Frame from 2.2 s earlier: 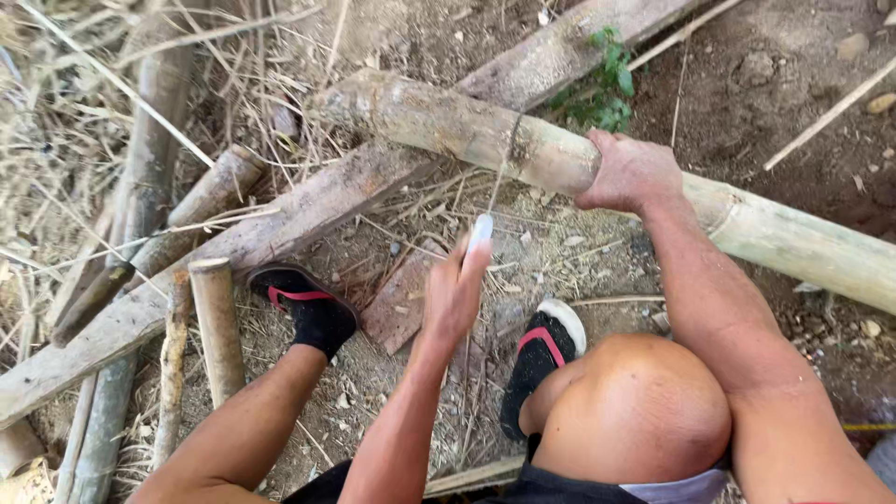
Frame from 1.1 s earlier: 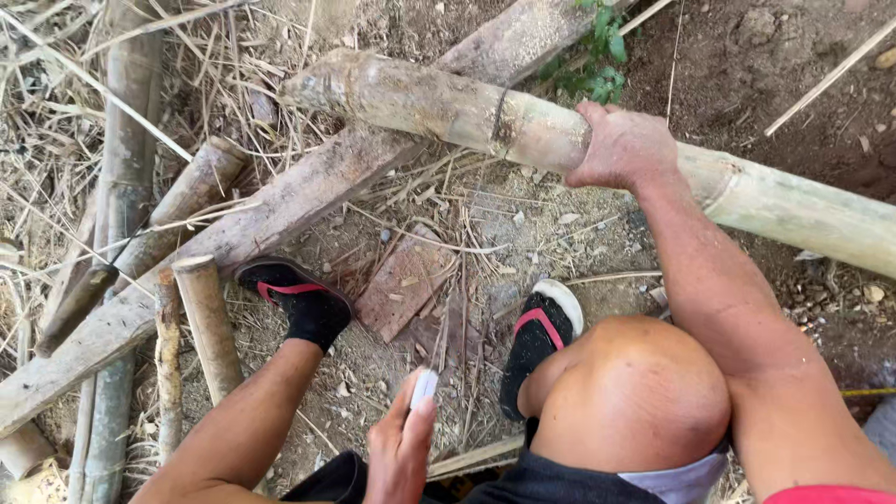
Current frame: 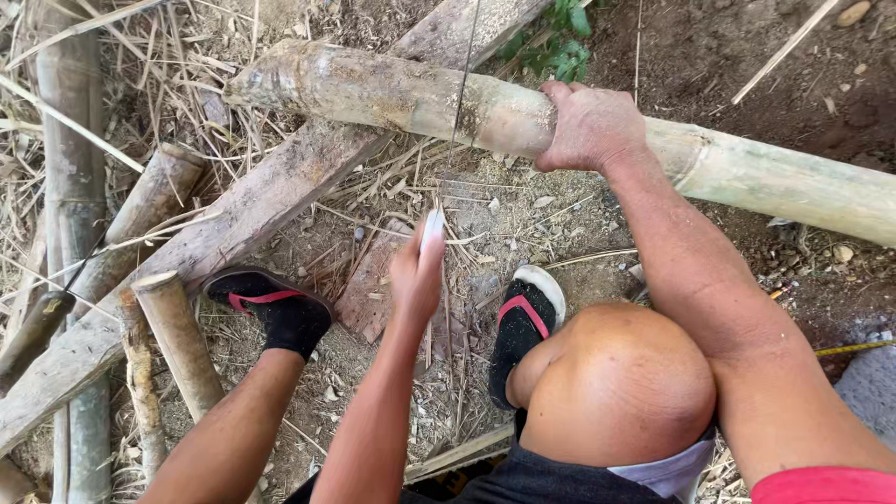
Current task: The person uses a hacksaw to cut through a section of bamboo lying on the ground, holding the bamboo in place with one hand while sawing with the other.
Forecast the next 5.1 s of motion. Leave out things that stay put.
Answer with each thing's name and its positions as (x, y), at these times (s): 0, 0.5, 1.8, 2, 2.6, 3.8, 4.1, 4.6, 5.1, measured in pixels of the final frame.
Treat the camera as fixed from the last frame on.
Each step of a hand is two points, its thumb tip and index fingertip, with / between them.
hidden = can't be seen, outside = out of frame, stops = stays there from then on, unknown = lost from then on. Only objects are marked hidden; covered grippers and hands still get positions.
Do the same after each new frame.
hacksaw with white handle: (458, 123) (453, 111) (445, 131) (438, 218) (458, 106) (428, 283) (455, 110) (458, 107) (432, 232)
long pale green bamboo pole: (616, 141) (620, 132) (657, 137) (646, 156) (643, 148) (623, 149) (634, 142) (629, 150) (627, 146)
left hand: (434, 245)/(436, 250) (444, 231)/(435, 217) (435, 250)/(437, 243) (419, 352)/(417, 336) (443, 218)/(443, 216) (404, 415)/(403, 395) (444, 222)/(437, 212) (438, 230)/(444, 237) (411, 366)/(404, 341)
right hand: (544, 168)/(555, 86) (545, 163)/(551, 94) (586, 148)/(592, 92) (591, 159)/(593, 97) (590, 171)/(594, 96) (587, 173)/(590, 101) (592, 164)/(593, 92) (591, 174)/(592, 101) (594, 167)/(595, 94)

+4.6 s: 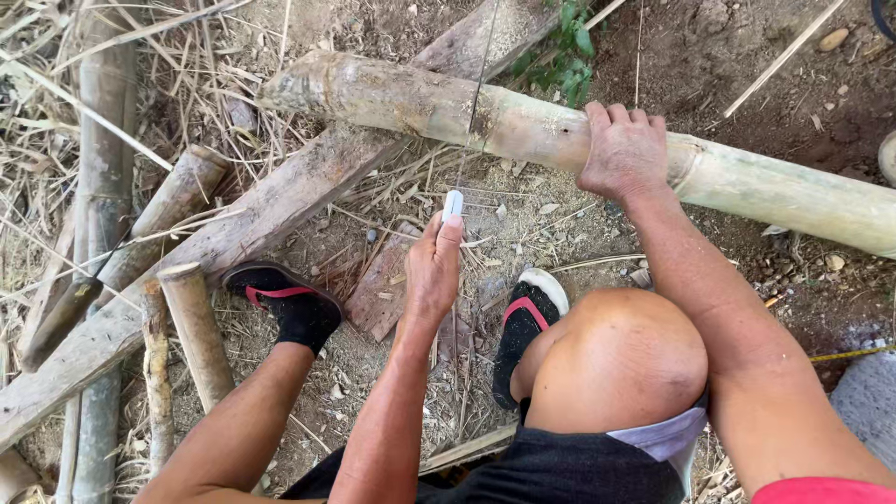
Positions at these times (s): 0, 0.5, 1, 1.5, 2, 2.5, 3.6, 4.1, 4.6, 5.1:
hacksaw with white handle: (475, 109) (446, 226) (471, 125) (470, 127) (450, 222) (485, 78) (456, 175) (475, 95) (431, 272) (474, 111)
left hand: (453, 220)/(457, 230) (423, 348)/(415, 328) (447, 243)/(447, 246) (448, 249)/(438, 240) (423, 353)/(415, 332) (473, 158)/(471, 166) (421, 310)/(421, 303) (457, 184)/(453, 191) (400, 393)/(393, 377) (451, 207)/(455, 231)

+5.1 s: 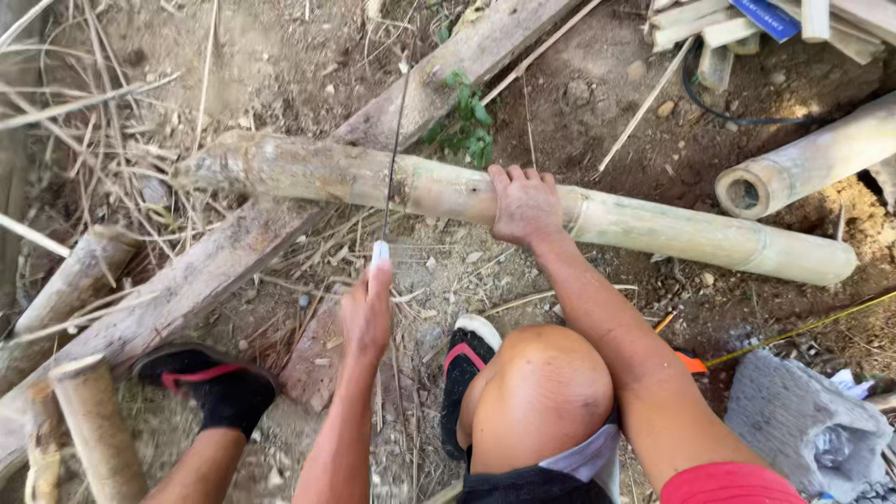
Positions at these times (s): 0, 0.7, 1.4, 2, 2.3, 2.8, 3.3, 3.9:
hacksaw with white handle: (392, 175) (392, 179) (392, 172) (387, 171) (374, 243) (393, 161) (377, 264) (388, 186)
long pale green bamboo pole: (529, 206) (530, 202) (533, 200) (532, 197) (527, 193) (535, 199) (537, 187) (536, 202)
left hand: (379, 265)/(386, 286) (386, 261)/(385, 253) (385, 258)/(389, 264) (378, 266)/(387, 276) (360, 369)/(353, 357) (379, 253)/(374, 251) (366, 394)/(361, 378) (382, 286)/(381, 288)

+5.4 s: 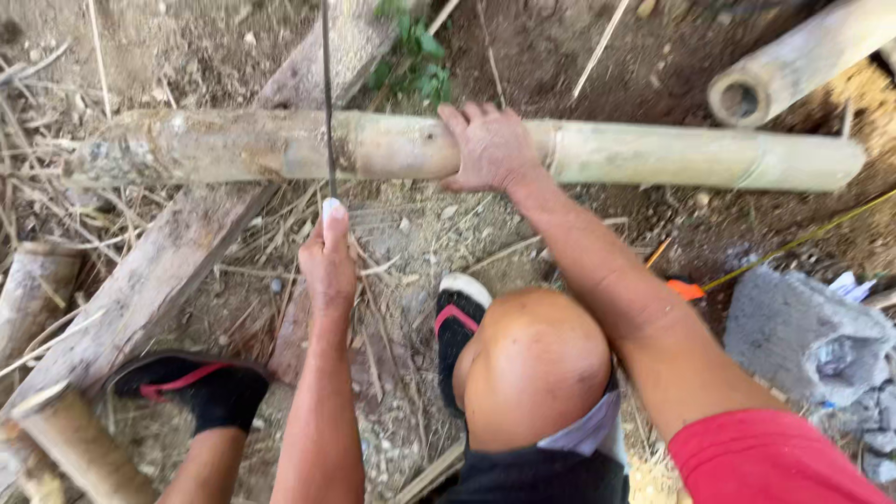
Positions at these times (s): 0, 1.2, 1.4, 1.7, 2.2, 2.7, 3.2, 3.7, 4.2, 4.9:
hacksaw with white handle: (329, 112) (337, 241) (330, 126) (331, 209) (327, 124) (344, 313) (329, 120) (339, 239) (331, 211) (335, 163)
left hand: (333, 210)/(346, 214) (337, 370)/(329, 355) (336, 223)/(341, 219) (336, 346)/(337, 329) (332, 228)/(336, 224) (343, 449)/(334, 426) (334, 216)/(351, 232) (351, 374)/(349, 354) (335, 343)/(338, 323) (336, 280)/(343, 277)
right hand: (437, 194)/(449, 109) (454, 182)/(446, 102) (453, 181)/(449, 101) (456, 180)/(446, 105) (453, 177)/(448, 100) (459, 180)/(448, 101) (456, 184)/(449, 111) stops

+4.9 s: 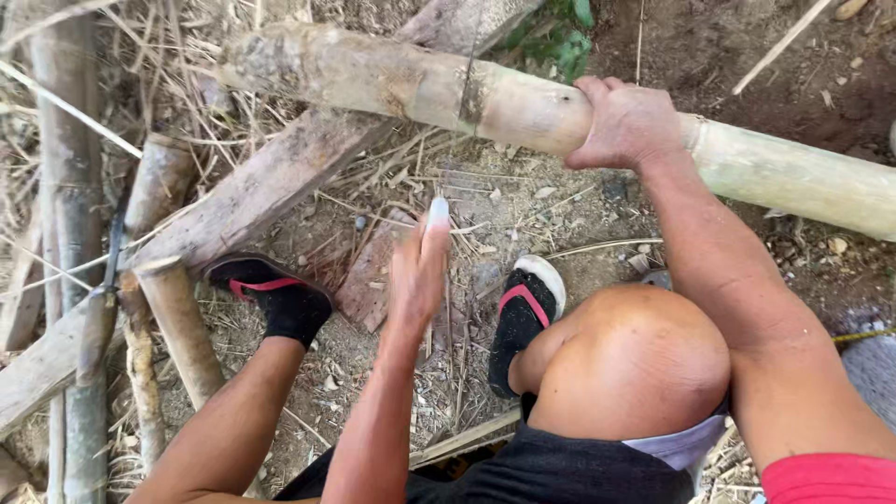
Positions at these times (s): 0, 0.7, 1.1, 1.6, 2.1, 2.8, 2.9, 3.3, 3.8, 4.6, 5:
hacksaw with white handle: (462, 112) (466, 71) (434, 112) (457, 100) (434, 224) (449, 151) (433, 218) (462, 90) (434, 232) (454, 92) (433, 259)
left hand: (435, 227)/(435, 228) (454, 168)/(449, 162) (427, 237)/(430, 231) (436, 238)/(434, 224) (405, 377)/(401, 350) (422, 291)/(420, 273) (408, 368)/(405, 342) (443, 201)/(438, 187) (409, 378)/(406, 351) (441, 198)/(439, 203) (406, 382)/(403, 363)
right hand: (572, 170)/(585, 88) (604, 85)/(619, 93) (598, 81)/(615, 88) (605, 85)/(620, 94) (600, 82)/(618, 93) (601, 88)/(613, 100) (600, 89)/(614, 102) (601, 87)/(617, 100) stops

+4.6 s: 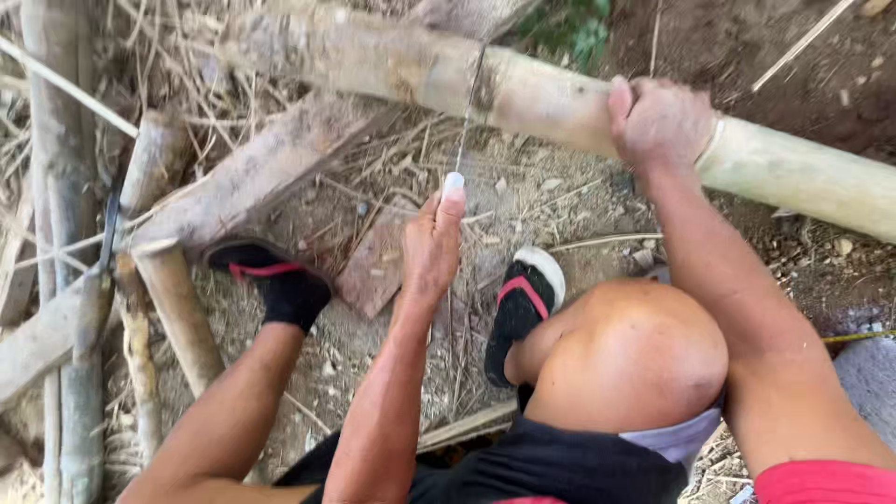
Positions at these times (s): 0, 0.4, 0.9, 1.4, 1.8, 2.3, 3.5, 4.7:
hacksaw with white handle: (473, 95) (443, 261) (462, 154) (483, 91) (461, 163) (476, 112) (445, 219) (476, 100)
left hand: (455, 202)/(452, 206) (412, 385)/(408, 364) (433, 283)/(431, 276) (456, 200)/(445, 199) (429, 296)/(437, 296) (454, 203)/(446, 187) (417, 347)/(407, 326) (451, 204)/(447, 209)

